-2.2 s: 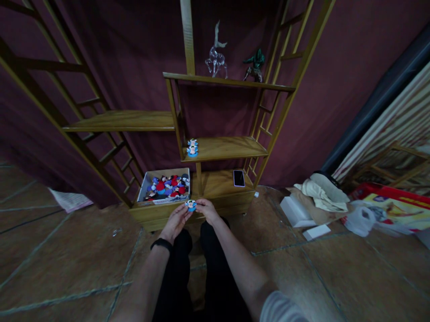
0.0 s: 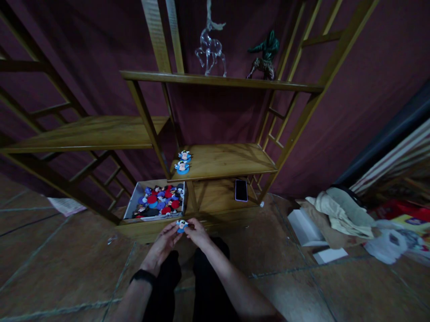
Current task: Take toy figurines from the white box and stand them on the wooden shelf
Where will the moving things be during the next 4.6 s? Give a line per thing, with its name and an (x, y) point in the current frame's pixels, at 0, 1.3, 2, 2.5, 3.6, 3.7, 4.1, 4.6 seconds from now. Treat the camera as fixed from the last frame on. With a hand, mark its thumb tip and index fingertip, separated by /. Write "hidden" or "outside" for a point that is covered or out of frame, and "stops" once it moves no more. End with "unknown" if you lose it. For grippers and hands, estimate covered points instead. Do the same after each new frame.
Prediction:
left hand: (179, 229)/(178, 222) (181, 228)/(180, 223) (181, 228)/(180, 222) (181, 228)/(180, 222) (183, 227)/(182, 221) (183, 226)/(182, 221) (185, 227)/(185, 221) (188, 228)/(187, 223)
right hand: (183, 229)/(184, 225) (183, 225)/(185, 223) (184, 224)/(186, 224) (185, 225)/(186, 223) (186, 224)/(187, 223) (186, 224)/(187, 223) (190, 222)/(189, 222) (192, 222)/(192, 222)

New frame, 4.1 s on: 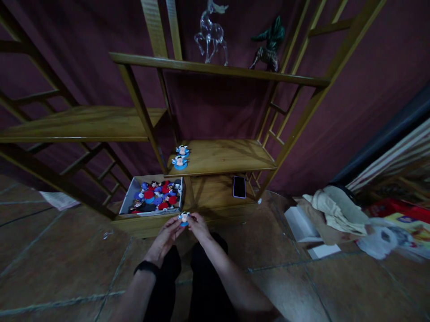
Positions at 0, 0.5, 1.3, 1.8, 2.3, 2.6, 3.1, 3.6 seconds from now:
small blue and white figurine: (184, 219) (187, 220) (188, 219) (186, 222) (185, 223) (185, 223) (183, 225) (181, 229)
left hand: (182, 222)/(182, 217) (185, 224)/(184, 218) (186, 223)/(186, 217) (183, 225)/(184, 220) (187, 231)/(187, 222) (187, 233)/(185, 223) (186, 234)/(184, 221) (182, 237)/(182, 224)
right hand: (187, 217)/(186, 218) (189, 218)/(189, 218) (191, 217)/(190, 217) (186, 221)/(188, 219) (185, 224)/(186, 220) (186, 224)/(187, 220) (184, 227)/(186, 222) (180, 231)/(182, 224)

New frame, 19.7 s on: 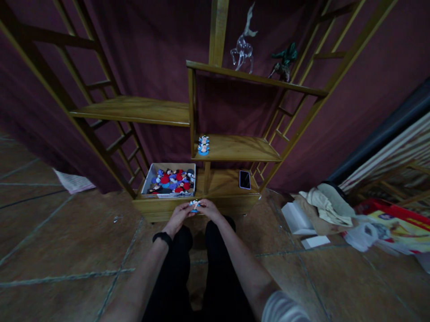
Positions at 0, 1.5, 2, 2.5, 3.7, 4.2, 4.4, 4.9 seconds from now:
right hand: (195, 207)/(195, 206) (196, 207)/(195, 206) (197, 206)/(196, 206) (196, 207)/(195, 206) (197, 205)/(196, 206) (198, 206)/(197, 206) (198, 209)/(198, 201) (161, 277)/(162, 249)

